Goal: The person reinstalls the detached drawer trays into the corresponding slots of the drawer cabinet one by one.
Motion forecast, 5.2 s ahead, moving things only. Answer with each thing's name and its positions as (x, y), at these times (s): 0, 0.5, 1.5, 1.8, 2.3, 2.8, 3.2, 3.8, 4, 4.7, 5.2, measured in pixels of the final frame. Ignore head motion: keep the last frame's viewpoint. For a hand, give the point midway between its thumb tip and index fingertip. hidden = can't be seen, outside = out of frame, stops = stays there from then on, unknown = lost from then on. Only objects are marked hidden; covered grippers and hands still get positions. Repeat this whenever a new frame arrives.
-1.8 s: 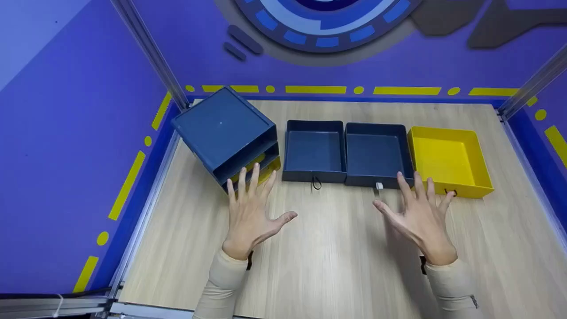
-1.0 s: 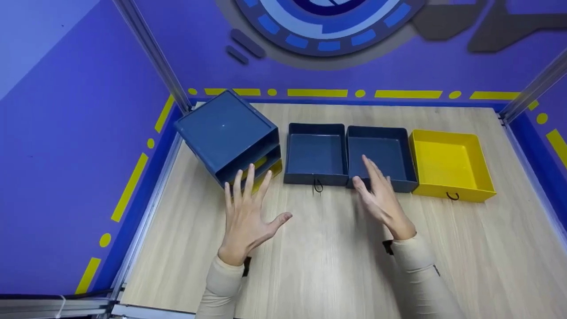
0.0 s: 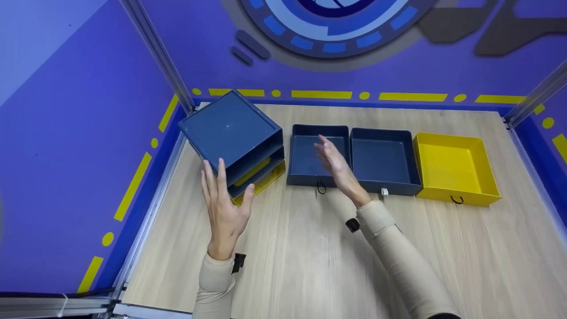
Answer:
dark blue drawer cabinet with yellow base: (235, 142) (235, 142) (234, 148) (236, 156) stops
left hand: (242, 176) (234, 167) (243, 182) (247, 191) (233, 182) (234, 182) (234, 181) (232, 181) stops
right hand: (325, 144) (292, 143) (291, 146) (294, 151) (298, 165) (316, 178) (322, 182) (322, 184) (323, 183) (324, 178) (335, 181)

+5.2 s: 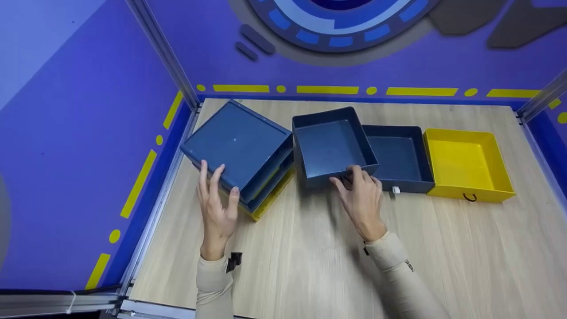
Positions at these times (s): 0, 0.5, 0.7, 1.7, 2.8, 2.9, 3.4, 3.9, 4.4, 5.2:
dark blue drawer with black loop handle: (332, 147) (341, 157) (340, 162) (333, 183) (308, 197) (306, 196) (299, 193) (293, 186) (290, 182) (282, 176)
right hand: (342, 178) (353, 193) (354, 198) (353, 224) (335, 237) (334, 236) (327, 230) (326, 215) (321, 202) (304, 192)

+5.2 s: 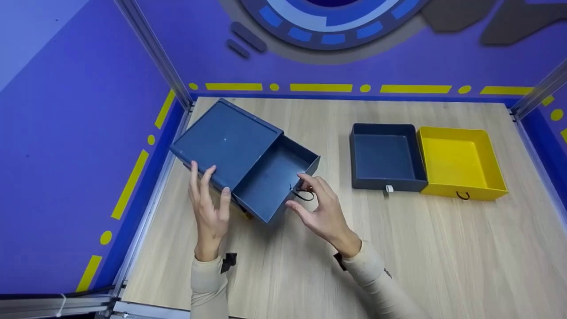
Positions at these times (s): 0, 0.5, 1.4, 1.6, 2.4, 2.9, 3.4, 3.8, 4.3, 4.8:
dark blue drawer with black loop handle: (273, 176) (273, 175) (265, 172) (263, 171) (260, 166) stops
right hand: (296, 192) (297, 203) (276, 198) (271, 195) (262, 187) (262, 188) (274, 183) (294, 183) (333, 173) (377, 174)

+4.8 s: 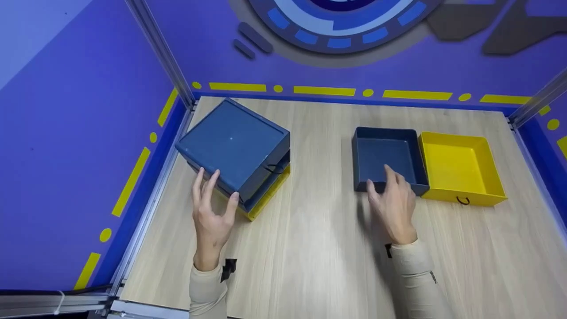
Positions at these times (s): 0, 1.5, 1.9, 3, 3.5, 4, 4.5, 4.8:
dark blue drawer with white tab handle: (389, 160) (389, 160) (388, 161) (376, 169) (365, 177) (344, 178) (325, 184) (315, 191)
right hand: (380, 178) (389, 190) (388, 191) (383, 198) (375, 207) (358, 215) (345, 222) (337, 227)

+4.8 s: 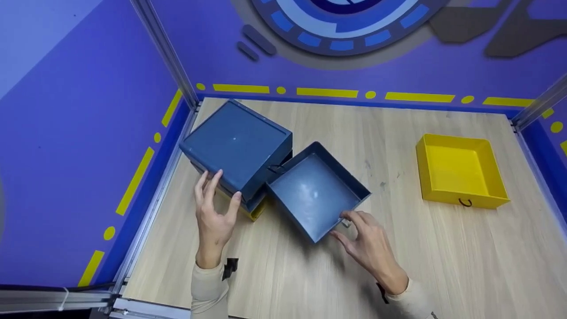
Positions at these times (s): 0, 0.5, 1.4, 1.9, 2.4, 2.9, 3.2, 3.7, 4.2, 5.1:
dark blue drawer with white tab handle: (317, 191) (305, 197) (296, 202) (292, 198) (288, 194) (287, 193) (286, 192) (283, 189) (279, 186) (273, 182)
right hand: (339, 228) (327, 233) (321, 240) (316, 232) (315, 219) (312, 224) (311, 223) (303, 218) (296, 213) (282, 202)

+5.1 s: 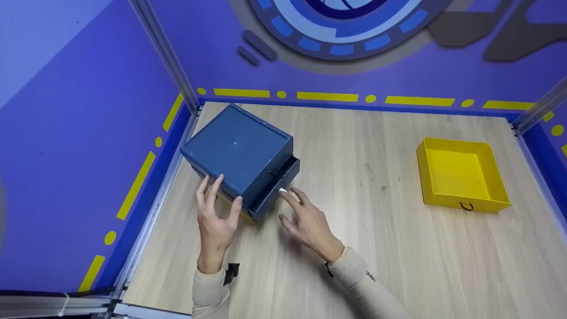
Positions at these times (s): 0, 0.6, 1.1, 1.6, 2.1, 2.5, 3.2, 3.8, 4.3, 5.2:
right hand: (283, 206) (279, 204) (277, 204) (291, 202) (314, 199) (331, 197) (367, 193) (402, 199) (426, 195) (460, 201)

